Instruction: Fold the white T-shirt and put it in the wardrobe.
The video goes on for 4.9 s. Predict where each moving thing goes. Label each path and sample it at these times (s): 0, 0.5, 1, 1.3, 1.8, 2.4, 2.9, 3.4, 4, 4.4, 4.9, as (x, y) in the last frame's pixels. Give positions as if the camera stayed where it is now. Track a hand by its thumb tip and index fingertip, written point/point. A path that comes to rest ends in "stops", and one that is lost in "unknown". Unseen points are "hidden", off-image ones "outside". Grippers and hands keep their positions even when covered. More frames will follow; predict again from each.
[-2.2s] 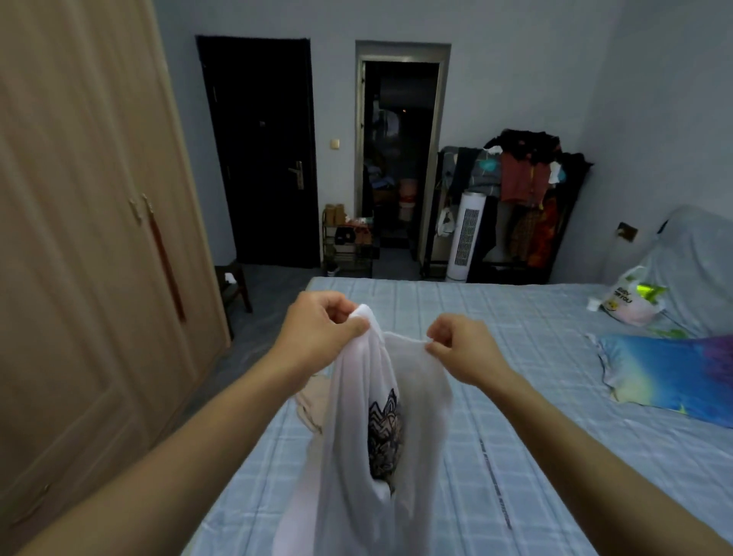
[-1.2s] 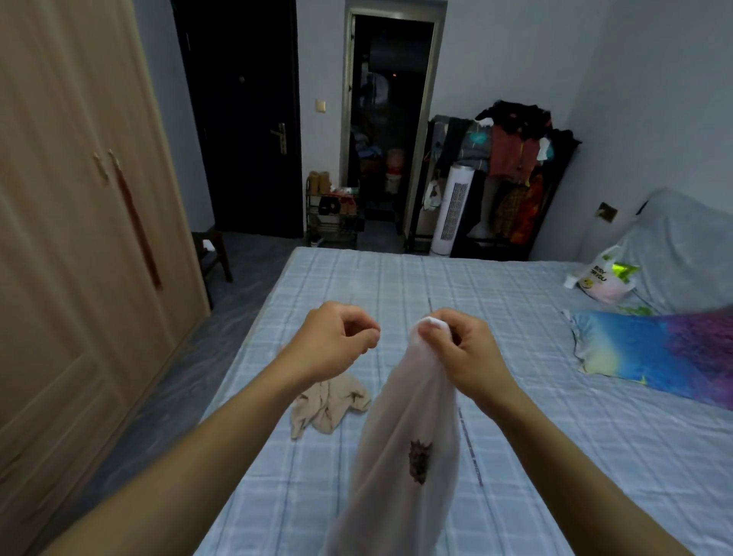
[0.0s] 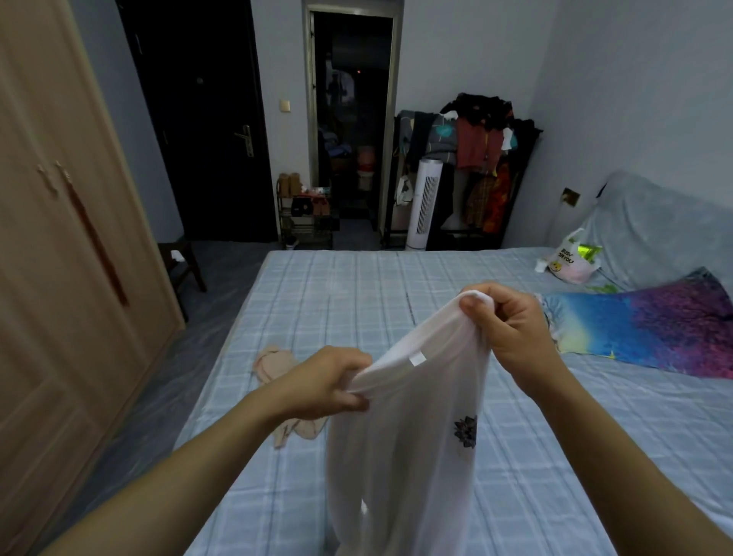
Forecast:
white long-sleeved T-shirt with mandala print: (407, 447) (388, 380) (366, 392) (354, 420) (350, 415) (350, 418) (364, 426) (380, 427) (370, 390) (360, 376) (328, 390)
left hand: (369, 405)/(366, 389) (316, 286)/(313, 274) (301, 298)/(287, 293) (291, 348)/(287, 340) (330, 305)/(320, 309) (350, 310)/(346, 310) (354, 332)/(356, 325) (387, 326)/(385, 318) (364, 256)/(360, 253) (358, 223)/(355, 220) (335, 251)/(334, 245)
right hand: (466, 297)/(455, 306) (489, 234)/(482, 236) (444, 293)/(441, 294) (444, 340)/(437, 335) (374, 303)/(374, 308) (360, 322)/(355, 310) (383, 316)/(371, 306) (402, 317)/(395, 304) (414, 319)/(415, 323) (372, 333)/(386, 302) (369, 367)/(386, 339)

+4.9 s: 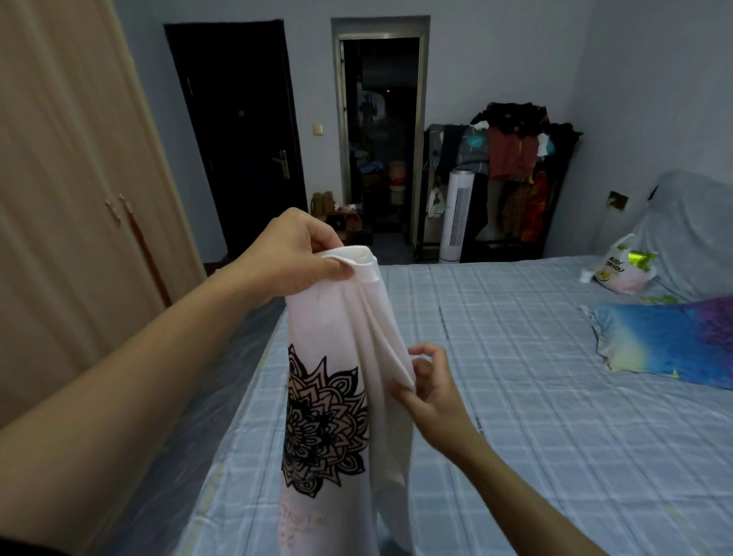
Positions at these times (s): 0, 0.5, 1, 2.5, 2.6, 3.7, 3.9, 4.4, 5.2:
white long-sleeved T-shirt with mandala print: (347, 407) (360, 407) (373, 412) (375, 427) (377, 438) (451, 302) (447, 311) (431, 450) outside
left hand: (352, 271)/(350, 265) (339, 284)/(338, 279) (328, 299)/(330, 292) (334, 321)/(335, 313) (331, 329)/(332, 322) (438, 216)/(438, 215) (440, 248)/(440, 246) (419, 456)/(423, 454) outside
right hand: (390, 384)/(407, 356) (401, 388)/(406, 370) (434, 366)/(422, 359) (438, 391)/(438, 377) (443, 405)/(445, 391) (512, 240)/(515, 235) (513, 271)/(514, 266) (498, 481)/(498, 476) outside

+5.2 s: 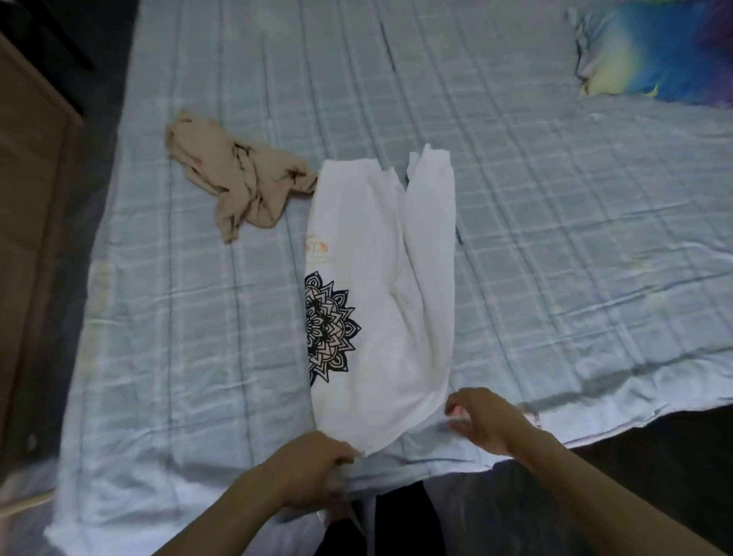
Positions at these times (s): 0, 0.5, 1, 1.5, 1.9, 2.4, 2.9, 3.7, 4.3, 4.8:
white long-sleeved T-shirt with mandala print: (376, 304) (379, 311) (379, 311) (379, 311) (379, 311) (381, 275) (379, 243) (396, 227) (425, 219) (423, 259)
left hand: (349, 482)/(350, 463) (339, 340)/(327, 359) (351, 264)/(340, 239) (354, 257)/(342, 232) (356, 210)/(347, 186) (350, 202)/(344, 189) (368, 213)/(363, 191) (437, 175)/(428, 162) (462, 154)/(468, 146) (480, 215)/(481, 194)
right hand: (446, 421)/(445, 412) (403, 319)/(413, 336) (371, 269)/(377, 238) (370, 255)/(375, 227) (365, 207)/(374, 183) (387, 188)/(389, 176) (374, 216)/(381, 191) (430, 183)/(457, 171) (481, 166)/(493, 157) (494, 204)/(510, 189)

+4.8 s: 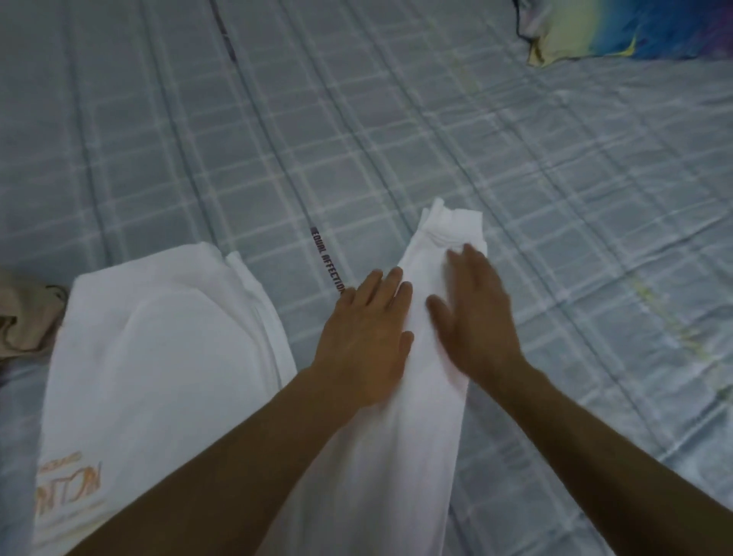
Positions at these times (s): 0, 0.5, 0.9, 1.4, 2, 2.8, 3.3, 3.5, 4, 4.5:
white long-sleeved T-shirt with mandala print: (309, 459) (309, 459) (365, 426) (282, 466) (185, 485) outside outside outside outside outside
left hand: (411, 327)/(405, 278) (438, 299)/(432, 255) (448, 281)/(446, 227) (344, 259)/(341, 196) (80, 336)/(68, 307) (206, 550)/(221, 477) outside outside outside outside
right hand: (433, 296)/(457, 256) (448, 272)/(488, 238) (438, 257)/(451, 256) (345, 233)/(350, 213) (109, 351)/(119, 315) (217, 555)/(243, 460) outside outside outside outside

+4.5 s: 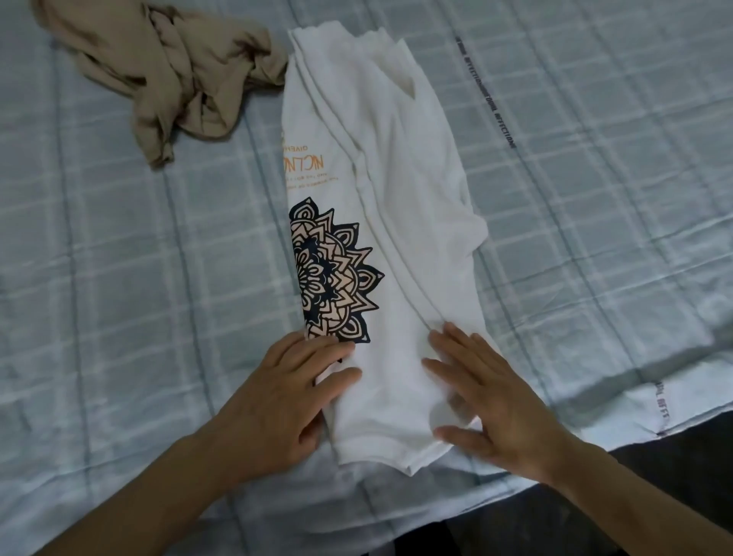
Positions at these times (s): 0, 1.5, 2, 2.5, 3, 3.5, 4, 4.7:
white long-sleeved T-shirt with mandala print: (384, 258) (384, 145) (368, 118) (368, 124) (368, 124) (367, 128) (368, 120) (381, 146)
left hand: (314, 427)/(352, 379) (319, 69)/(319, 91) (300, 27)/(288, 12) (342, 91)/(321, 56) (361, 135)/(351, 106) (348, 212)/(352, 154) (327, 199)/(349, 176) (328, 105)/(324, 104)
right hand: (432, 428)/(427, 360) (431, 62)/(443, 71) (380, 30)/(389, 17) (362, 87)/(369, 51) (382, 132)/(380, 104) (405, 208)/(391, 131) (426, 199)/(403, 140) (411, 112)/(405, 83)

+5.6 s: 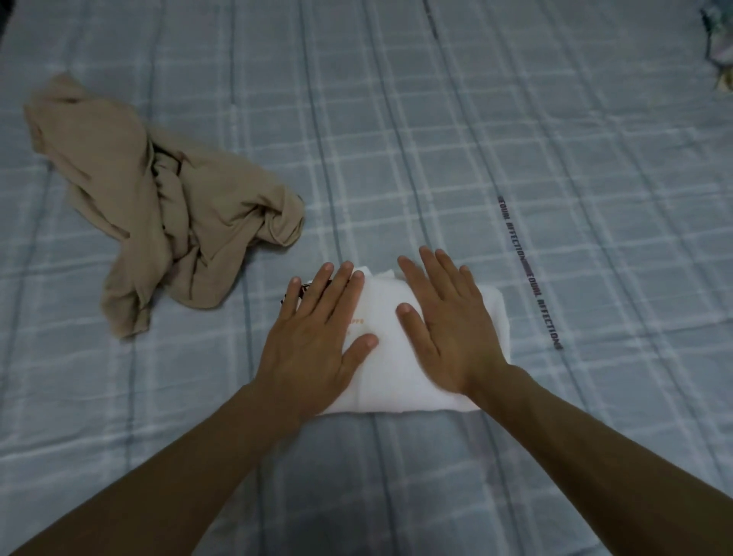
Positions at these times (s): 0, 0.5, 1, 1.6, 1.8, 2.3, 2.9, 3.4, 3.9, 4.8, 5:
white long-sleeved T-shirt with mandala print: (389, 344) (389, 344) (397, 336) (426, 520) hidden hidden hidden hidden hidden hidden hidden
left hand: (371, 331)/(354, 278) (380, 421)/(380, 327) (355, 380)/(396, 319) outside unknown
right hand: (404, 302)/(406, 259) (410, 444)/(421, 335) (422, 392)/(424, 310) outside/(530, 500) unknown

